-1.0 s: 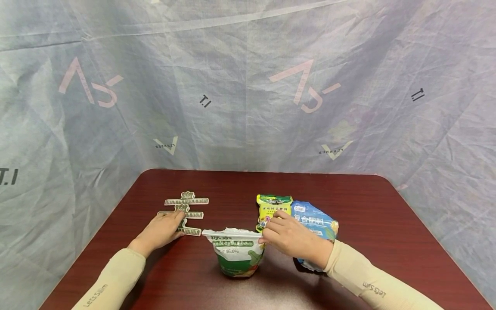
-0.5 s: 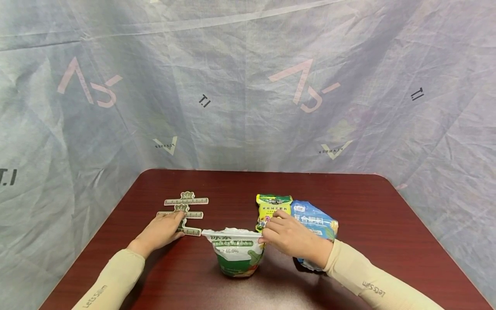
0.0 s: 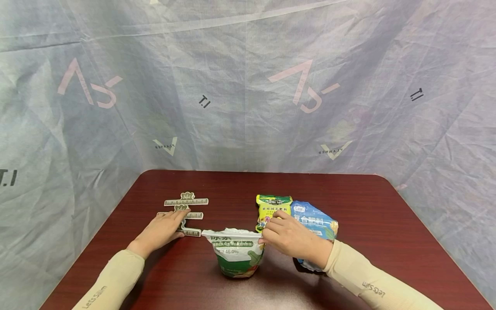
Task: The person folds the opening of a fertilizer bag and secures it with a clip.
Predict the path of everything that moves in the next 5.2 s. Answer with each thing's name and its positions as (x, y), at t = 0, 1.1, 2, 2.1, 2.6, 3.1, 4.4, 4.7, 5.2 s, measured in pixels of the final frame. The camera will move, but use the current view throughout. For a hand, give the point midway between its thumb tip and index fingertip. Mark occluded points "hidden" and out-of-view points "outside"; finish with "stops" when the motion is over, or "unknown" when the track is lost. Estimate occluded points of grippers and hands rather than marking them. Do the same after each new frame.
piano-key patterned bag clip: (184, 230) (181, 230) (179, 229) (179, 229) (179, 228) (181, 225) (179, 219) stops
left hand: (186, 222) (182, 230) (182, 229) (181, 229) (180, 230) (182, 228) (179, 223) stops

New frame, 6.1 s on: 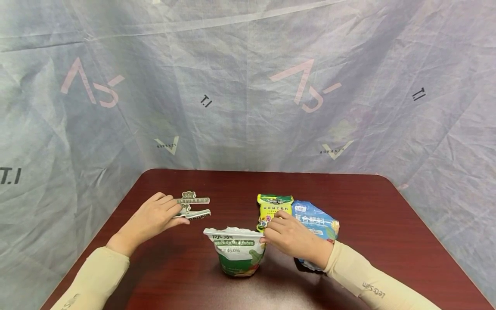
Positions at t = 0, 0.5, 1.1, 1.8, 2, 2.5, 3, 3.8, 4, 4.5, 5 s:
piano-key patterned bag clip: (185, 214) (187, 214) (191, 213) (202, 219) (206, 221) (214, 225) (221, 230) (229, 232) (231, 232) (235, 233) (239, 234)
left hand: (182, 218) (184, 216) (187, 218) (198, 223) (202, 225) (210, 229) (217, 235) (224, 237) (226, 238) (230, 237) (234, 238)

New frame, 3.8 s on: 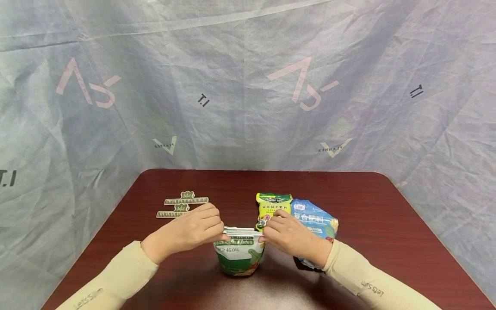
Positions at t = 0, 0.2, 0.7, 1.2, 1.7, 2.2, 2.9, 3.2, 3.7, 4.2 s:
piano-key patterned bag clip: (228, 232) (230, 232) (234, 233) (238, 233) stops
left hand: (223, 237) (225, 238) (229, 237) (233, 238) (236, 238) stops

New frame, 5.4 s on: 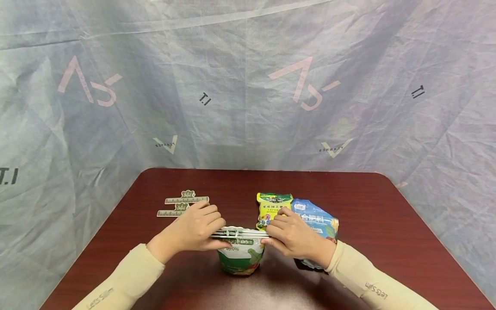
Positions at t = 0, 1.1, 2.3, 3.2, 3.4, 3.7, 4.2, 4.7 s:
left hand: (226, 237) (210, 234) (209, 236) (209, 236) (210, 236) (211, 235) (208, 238) (205, 240)

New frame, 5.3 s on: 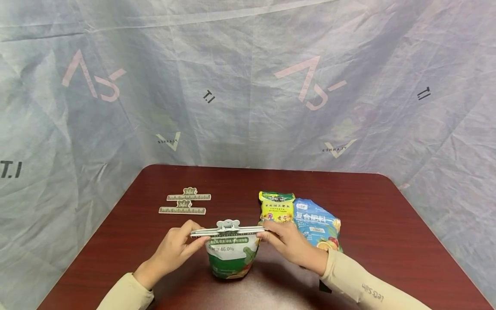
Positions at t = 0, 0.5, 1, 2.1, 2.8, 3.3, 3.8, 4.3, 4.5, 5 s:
piano-key patterned bag clip: (228, 229) (227, 225) (227, 223) (227, 217) (224, 214) (225, 213) (227, 214) (227, 218) stops
left hand: (206, 238) (203, 234) (204, 230) (208, 223) (205, 220) (201, 211) (198, 214) stops
right hand: (263, 238) (257, 234) (256, 232) (254, 225) (253, 217) (255, 218) (256, 219) stops

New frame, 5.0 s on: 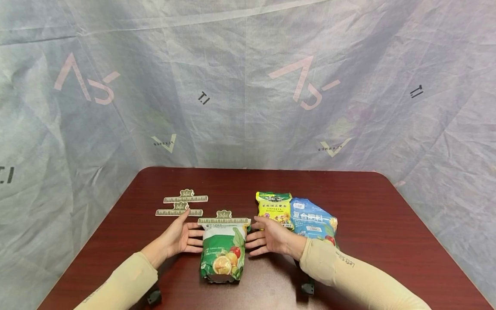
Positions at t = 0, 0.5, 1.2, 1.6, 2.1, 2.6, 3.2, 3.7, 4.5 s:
left hand: (195, 218) (196, 217) (196, 218) (197, 219) (199, 224) (201, 227) (214, 220) (227, 213) (247, 210)

